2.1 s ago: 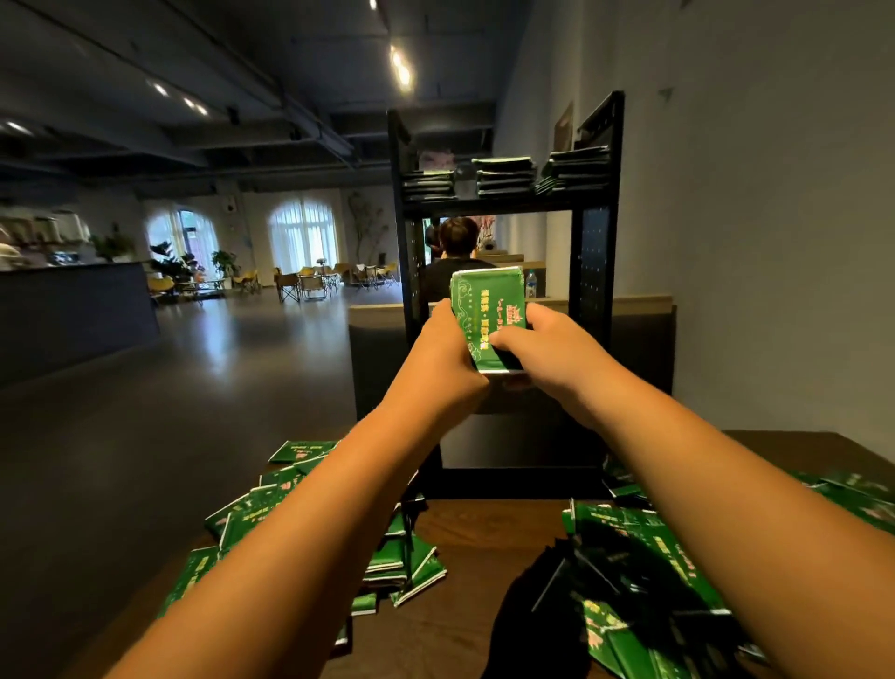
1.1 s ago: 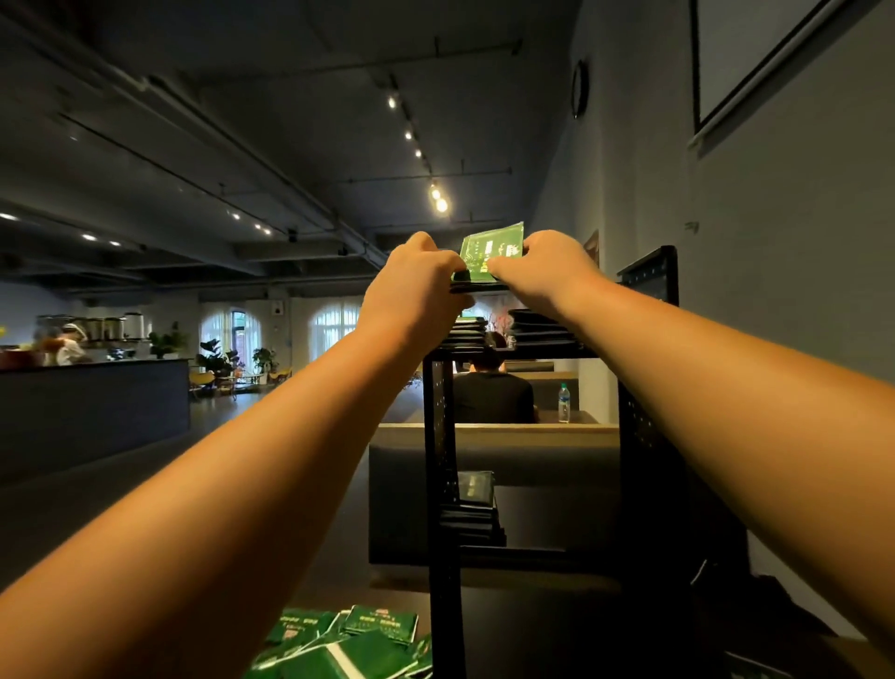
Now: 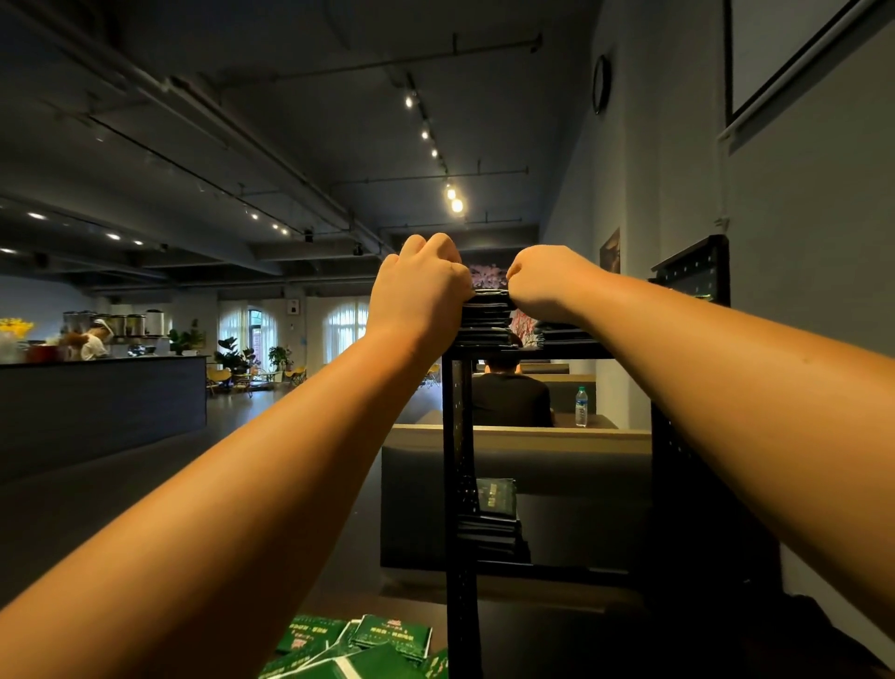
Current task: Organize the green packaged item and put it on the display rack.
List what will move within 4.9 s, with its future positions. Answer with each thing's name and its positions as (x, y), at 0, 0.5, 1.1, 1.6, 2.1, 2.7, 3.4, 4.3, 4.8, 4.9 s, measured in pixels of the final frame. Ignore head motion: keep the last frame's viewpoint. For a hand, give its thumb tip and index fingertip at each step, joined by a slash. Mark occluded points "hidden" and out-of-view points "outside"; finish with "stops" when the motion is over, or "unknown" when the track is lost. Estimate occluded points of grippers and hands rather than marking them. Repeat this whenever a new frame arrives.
left hand: (464, 286)/(463, 284) (470, 291)/(470, 288) (447, 420)/(461, 403) outside outside outside outside outside outside outside
right hand: (525, 284)/(523, 304) (535, 280)/(525, 283) (539, 390)/(511, 385) outside outside outside outside outside outside outside

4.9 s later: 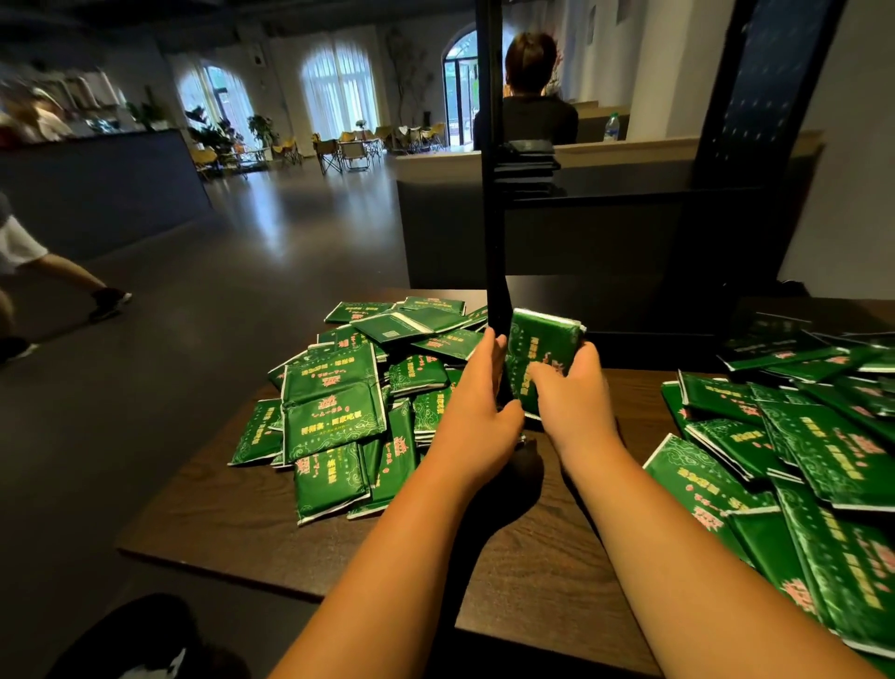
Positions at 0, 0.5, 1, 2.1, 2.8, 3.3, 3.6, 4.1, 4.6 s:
stack of green packets: (540, 357) (567, 276) outside outside outside outside outside hidden hidden
left hand: (510, 409)/(491, 329) (544, 341)/(565, 268) (623, 114)/(658, 1) outside outside outside (459, 119)/(464, 137) (351, 417)/(342, 370) (320, 417)/(328, 378)
right hand: (536, 371)/(546, 354) (565, 289)/(584, 270) (632, 68)/(640, 23) outside outside outside (515, 82)/(499, 90) (416, 359)/(406, 365) (400, 393)/(395, 360)

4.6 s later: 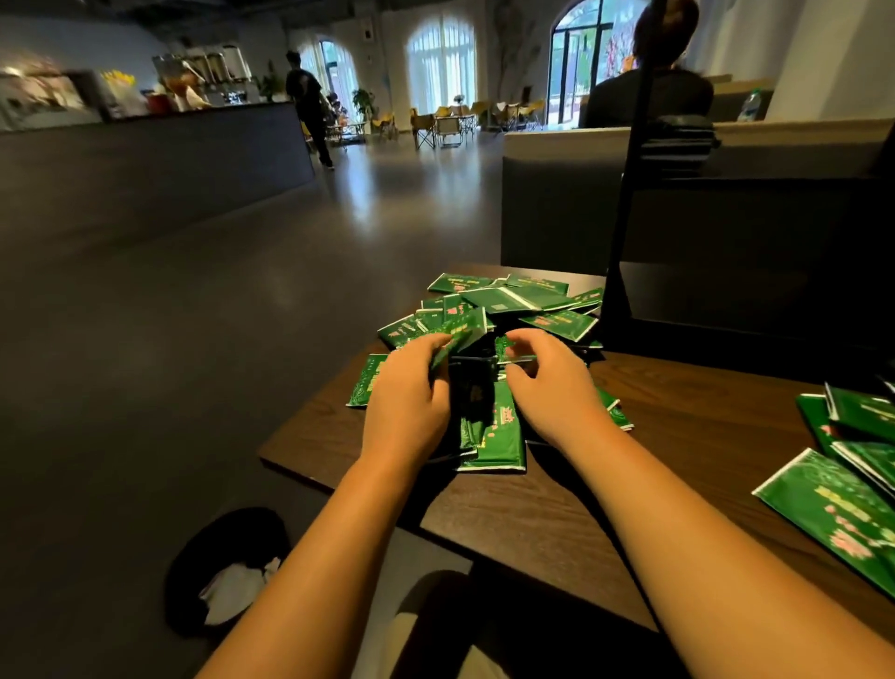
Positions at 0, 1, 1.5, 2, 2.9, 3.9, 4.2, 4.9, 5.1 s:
stack of green packets: (461, 337) (506, 349) (513, 354) (537, 338) (485, 360) (522, 362) (513, 356) (748, 138) outside
left hand: (437, 376)/(446, 341) (448, 365)/(438, 323) (464, 392)/(412, 377) (438, 381)/(424, 359) (473, 344)/(443, 311) (495, 429)/(480, 327) (502, 417)/(492, 333) (683, 244)/(712, 130) outside
right hand: (511, 364)/(508, 332) (517, 354)/(505, 340) (532, 345)/(543, 372) (551, 327)/(544, 349) (500, 380)/(499, 352) (519, 359)/(536, 322) (512, 375)/(517, 354) (766, 154)/(755, 127) outside

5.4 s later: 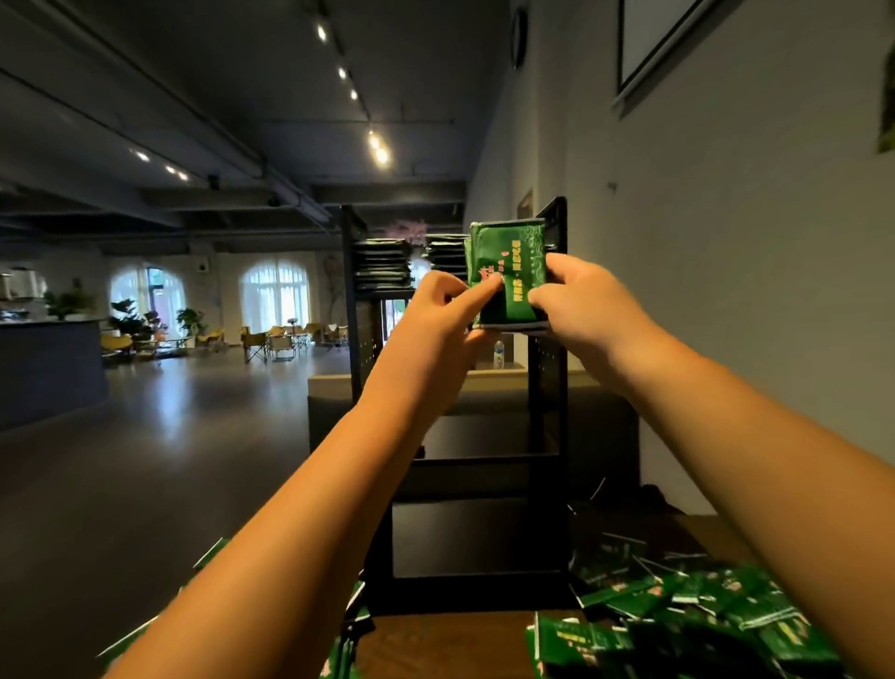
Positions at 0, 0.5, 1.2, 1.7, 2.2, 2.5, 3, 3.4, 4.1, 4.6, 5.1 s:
stack of green packets: (506, 273) (526, 194) (532, 237) (524, 242) (523, 240) (523, 240) (523, 240) (523, 240) hidden hidden hidden
stack of green packets: hidden hidden hidden hidden hidden hidden hidden outside outside (318, 647) (356, 596)
left hand: (479, 351)/(482, 286) (518, 224)/(508, 195) (519, 234)/(506, 220) (488, 239)/(490, 218) (489, 230)/(492, 220) (457, 253)/(463, 240) (366, 368)/(379, 368) (296, 529)/(319, 525) outside/(307, 646) (297, 666)/(308, 629) (316, 596)/(316, 574)
right hand: (535, 296)/(508, 278) (548, 194)/(550, 218) (533, 206)/(540, 201) (522, 223)/(531, 221) (533, 204)/(521, 203) (499, 218)/(486, 215) (426, 340)/(413, 337) (370, 474)/(357, 483) (370, 666)/(346, 655) (373, 669)/(347, 603) (350, 623)/(376, 583)

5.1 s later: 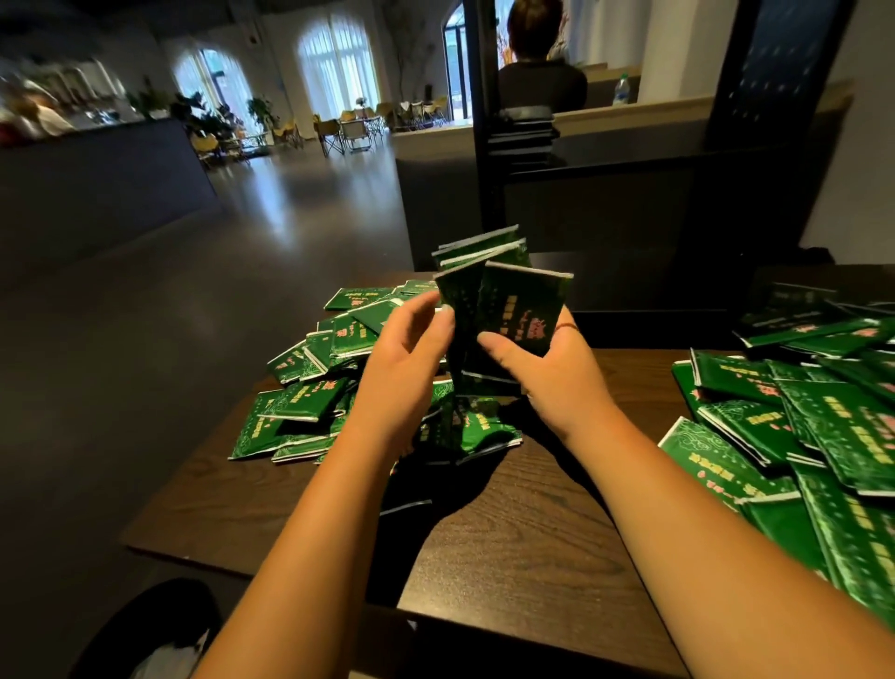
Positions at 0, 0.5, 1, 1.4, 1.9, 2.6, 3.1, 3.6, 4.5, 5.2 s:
stack of green packets: (496, 308) (487, 358) (546, 338) (551, 345) (564, 323) (487, 381) (495, 361) (508, 339) (647, 107) (620, 127)
left hand: (448, 314)/(443, 298) (457, 370)/(450, 306) (508, 442)/(489, 383) (494, 442)/(505, 397) (478, 395)/(495, 384) (444, 351)/(453, 334) (475, 397)/(466, 316) (498, 417)/(469, 296) (615, 182)/(598, 127) (638, 177)/(596, 134)
right hand: (485, 341)/(509, 307) (466, 379)/(493, 318) (532, 339)/(555, 320) (535, 338)/(571, 327) (561, 326)/(584, 302) (479, 371)/(482, 340) (492, 388)/(496, 332) (500, 352)/(515, 317) (642, 92)/(655, 124) (651, 83)/(665, 113)

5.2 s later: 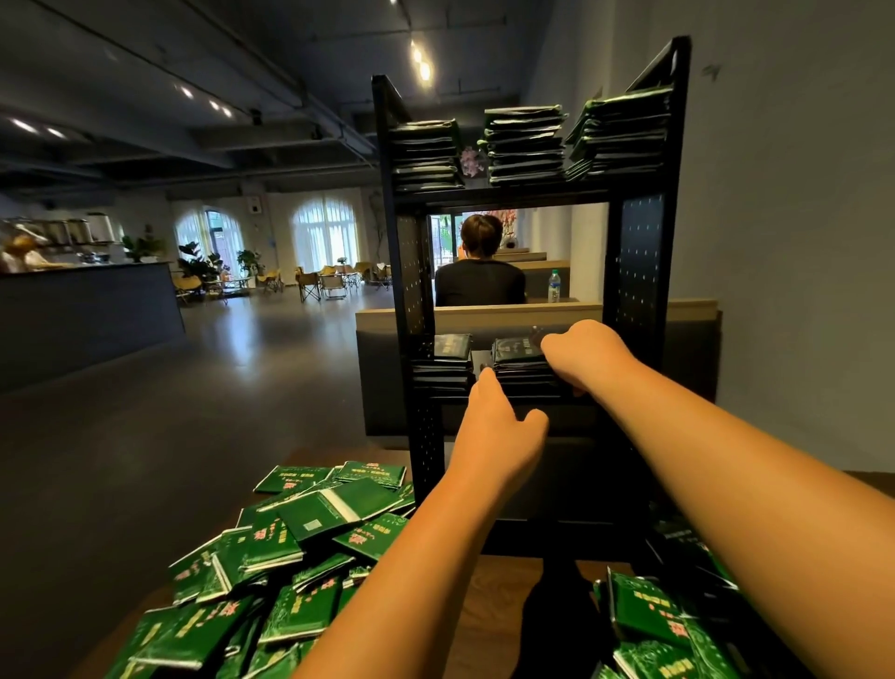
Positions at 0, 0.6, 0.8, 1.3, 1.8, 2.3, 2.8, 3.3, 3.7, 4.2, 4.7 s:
bunch of green packets: hidden hidden outside outside (348, 655) (351, 646) (356, 664) (324, 626) (333, 601) (344, 592) (381, 589)
left hand: (538, 414)/(506, 370) (468, 478)/(457, 441) (418, 532)/(421, 509) outside/(314, 624) outside/(336, 603) (368, 657)/(345, 611) outside/(337, 608) (282, 607)/(265, 572) (307, 543)/(266, 520) (315, 538)/(312, 550) (350, 576)/(372, 570)
right hand: (546, 336)/(560, 357) (511, 399)/(502, 405) (456, 460)/(445, 469) (384, 603)/(386, 627) (389, 608)/(373, 597) (366, 586)/(380, 640) (350, 632)/(372, 592) (356, 623)/(363, 576) (358, 612)/(360, 568) (349, 601)/(362, 560) (391, 564)/(377, 561)

